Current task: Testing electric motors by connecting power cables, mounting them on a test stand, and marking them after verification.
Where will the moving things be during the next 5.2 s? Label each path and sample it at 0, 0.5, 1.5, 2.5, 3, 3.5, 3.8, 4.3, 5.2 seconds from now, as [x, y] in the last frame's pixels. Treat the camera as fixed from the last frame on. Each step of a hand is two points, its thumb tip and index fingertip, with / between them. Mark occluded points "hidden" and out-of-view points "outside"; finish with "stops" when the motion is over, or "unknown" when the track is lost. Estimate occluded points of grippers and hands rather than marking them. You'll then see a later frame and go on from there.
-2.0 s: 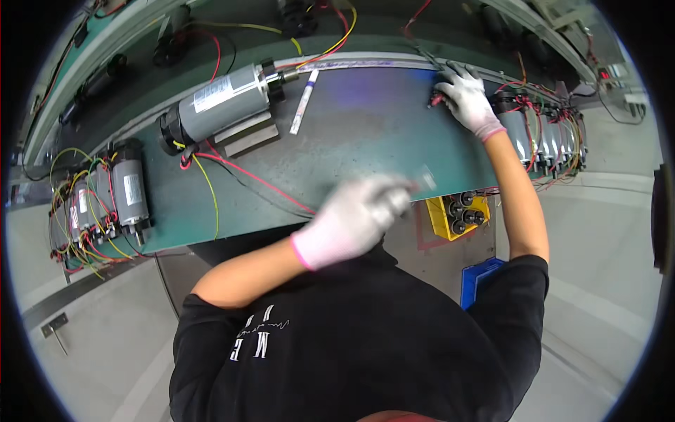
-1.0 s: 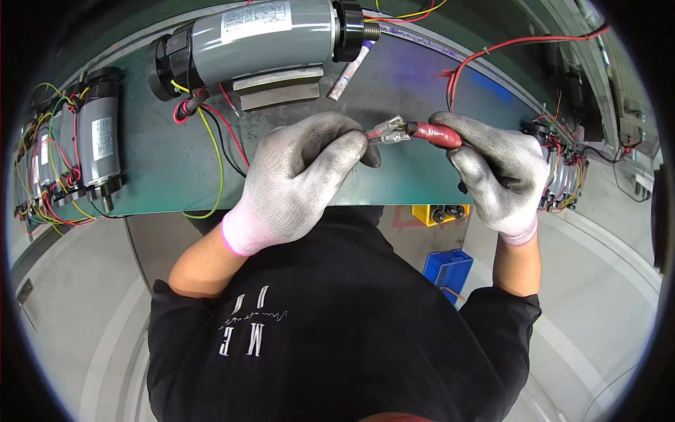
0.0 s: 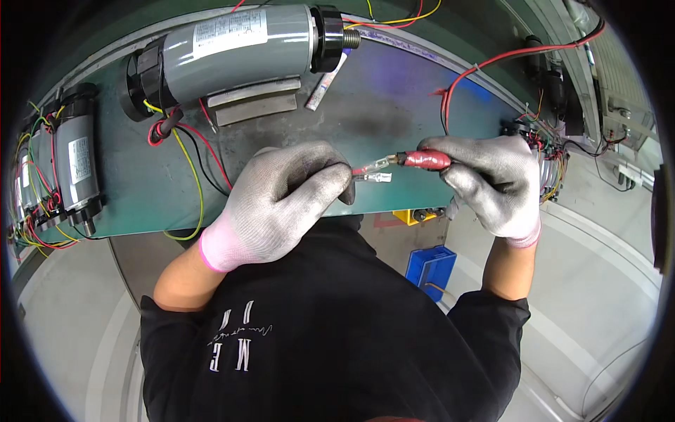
grey cylindrical electric motor with wires: [237, 55] [237, 55] [237, 55] [237, 55] [227, 51] [222, 57] [217, 61] [218, 65] [237, 92]
red and black test leads with clips: [425, 159] [409, 168] [399, 164] [378, 146] [424, 144] stops
left hand: [340, 176]/[339, 194] [360, 194]/[350, 194] [369, 190]/[359, 187] [332, 99]/[360, 51] [289, 26]/[272, 13] [303, 12]/[266, 22] [312, 4]/[265, 22] [313, 15]/[263, 32] [292, 68]/[271, 53]
right hand: [441, 176]/[430, 150] [430, 179]/[429, 164] [427, 175]/[427, 159] [404, 163]/[408, 143] unknown

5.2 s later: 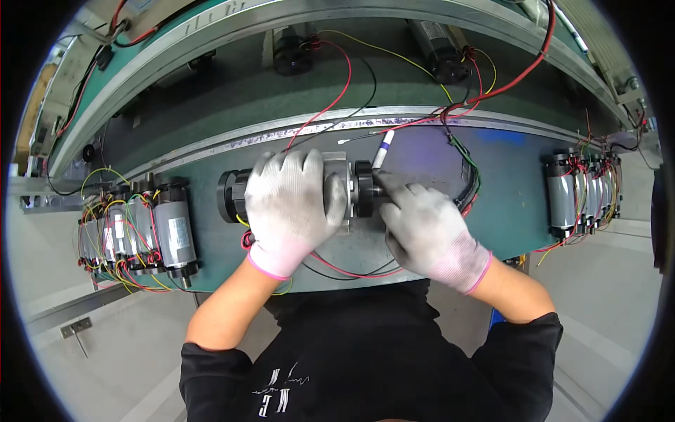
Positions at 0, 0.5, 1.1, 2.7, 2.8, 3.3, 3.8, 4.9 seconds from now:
grey cylindrical electric motor with wires: [301, 192] [302, 177] [299, 182] [302, 179] [298, 180] [298, 182] [301, 184] [296, 181]
dark green scouring pad: hidden hidden hidden [596, 32] [597, 99] [406, 194] [397, 180] hidden
left hand: [333, 176]/[316, 166] [340, 157]/[321, 154] [332, 156]/[318, 142] [338, 153]/[316, 152] [340, 151]/[317, 151] [341, 154]/[318, 155] [342, 154]/[319, 152] [337, 153]/[313, 155]
right hand: [398, 231]/[391, 212] [386, 211]/[390, 194] [388, 225]/[395, 211] [593, 30]/[584, 16] [587, 97]/[572, 71] [404, 188]/[397, 168] [393, 184]/[389, 159] [535, 86]/[537, 70]

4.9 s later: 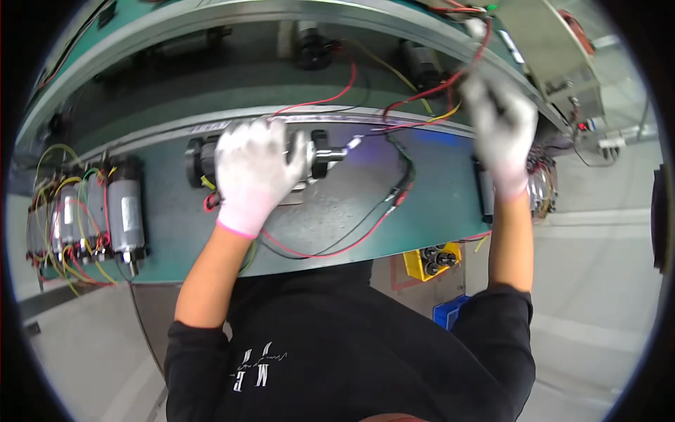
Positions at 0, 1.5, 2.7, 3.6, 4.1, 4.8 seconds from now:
grey cylindrical electric motor with wires: [258, 156] [270, 152] [268, 155] [278, 153] [278, 153] [278, 166]
red and black test leads with clips: [399, 197] [402, 205] [443, 166] stops
white and purple marker pen: [340, 158] [340, 158] [340, 158] [336, 157] [331, 165] [341, 173]
white and purple marker cap: [354, 142] [354, 142] [354, 142] [356, 141] [345, 152] [347, 154]
left hand: [295, 137]/[273, 138] [342, 198]/[338, 182] [312, 176]/[311, 129] [326, 168]/[330, 133] [324, 173]/[325, 128] [336, 176]/[331, 149]
right hand: [466, 85]/[469, 73] [417, 209]/[405, 189] [347, 180]/[338, 142] [336, 161]/[345, 139] [336, 159]/[348, 131] [341, 159]/[345, 131]

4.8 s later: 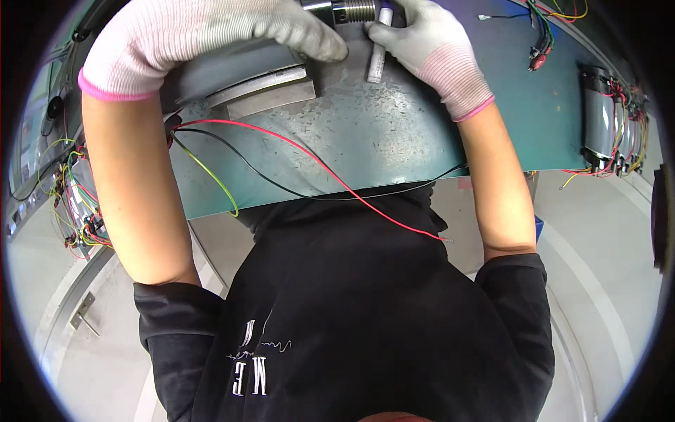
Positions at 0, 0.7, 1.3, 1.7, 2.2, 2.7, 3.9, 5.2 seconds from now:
grey cylindrical electric motor with wires: [221, 61] [219, 51] [173, 63] [173, 63] [173, 63] [173, 63] [235, 37] [227, 24]
white and purple marker pen: [380, 45] [389, 38] [255, 195] [104, 92] [108, 96] [109, 59] [476, 96] [462, 95]
white and purple marker cap: [386, 16] outside [233, 227] [189, 168] [182, 173] [172, 163] [445, 43] [441, 43]
left hand: [348, 51]/[340, 3] [332, 52]/outside [236, 231]/[222, 196] [191, 174]/[185, 157] [183, 190]/[187, 165] [175, 177]/[179, 159] [347, 51]/outside [304, 33]/outside
right hand: [376, 24]/outside [384, 31]/[374, 7] [510, 408]/[343, 188] [99, 119]/[110, 98] [126, 115]/[122, 93] [127, 74]/[147, 49] [459, 71]/[455, 48] [444, 76]/[443, 48]

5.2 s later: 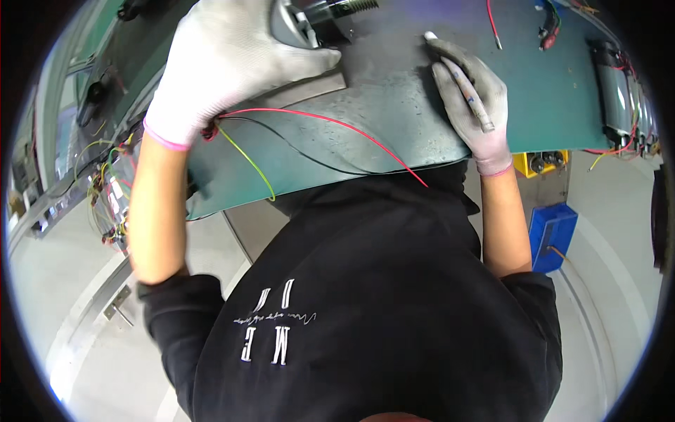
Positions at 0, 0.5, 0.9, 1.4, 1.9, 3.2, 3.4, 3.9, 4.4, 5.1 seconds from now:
grey cylindrical electric motor with wires: [251, 44] [179, 156] [135, 64] hidden hidden [155, 30] stops
grey cylindrical electric motor with wires: hidden hidden hidden hidden outside [276, 323] [245, 56] [253, 59] stops
red and black test leads with clips: [548, 39] [548, 39] [548, 39] [548, 39] [548, 39] [548, 39] [548, 39] [548, 39] [546, 53] [505, 142]
white and purple marker pen: [462, 82] [471, 80] [475, 78] [341, 62] stops
white and purple marker cap: [431, 38] [433, 40] [442, 32] [342, 6] stops
left hand: [310, 50]/outside [112, 171]/[135, 98] [100, 62]/[110, 47] outside outside [180, 353]/[158, 336] [159, 81]/[175, 65] [237, 129]/[242, 102] [473, 236]/[477, 225] [375, 118]/[393, 96]
right hand: [438, 67]/[433, 43] [449, 65]/[445, 43] [451, 67]/[449, 40] outside outside [405, 320]/[439, 260] outside [293, 188]/[292, 182] [555, 48]/[538, 18] [514, 194]/[505, 132]

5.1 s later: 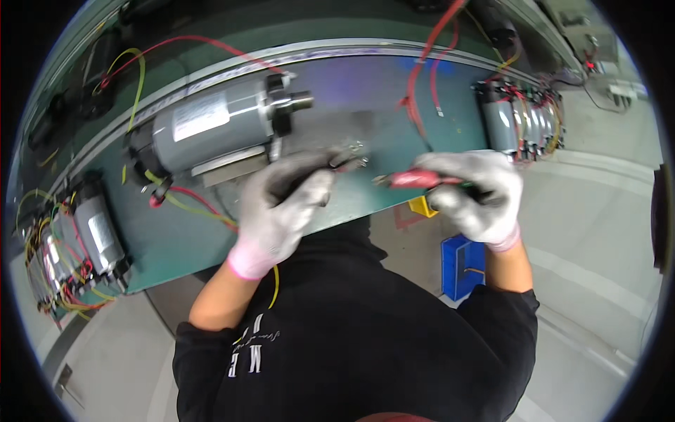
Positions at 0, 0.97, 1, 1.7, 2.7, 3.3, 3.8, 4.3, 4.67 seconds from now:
grey cylindrical electric motor with wires: [211, 124] [211, 124] [211, 124] [211, 124] [211, 124] [208, 131] [209, 130] [211, 137] [197, 147]
red and black test leads with clips: [413, 179] [363, 186] [364, 187] [367, 215] [367, 171] [378, 159] stops
left hand: [321, 178]/[331, 161] [298, 191]/[307, 201] [300, 192]/[308, 201] [310, 206]/[320, 188] [273, 131]/[287, 82] [228, 92]/[211, 104] [209, 100]/[197, 94] [200, 113]/[191, 103] [189, 118]/[181, 110]
right hand: [426, 208]/[413, 172] [396, 194]/[382, 161] [397, 195]/[382, 163] [400, 195]/[377, 161] [392, 166]/[375, 141] unknown

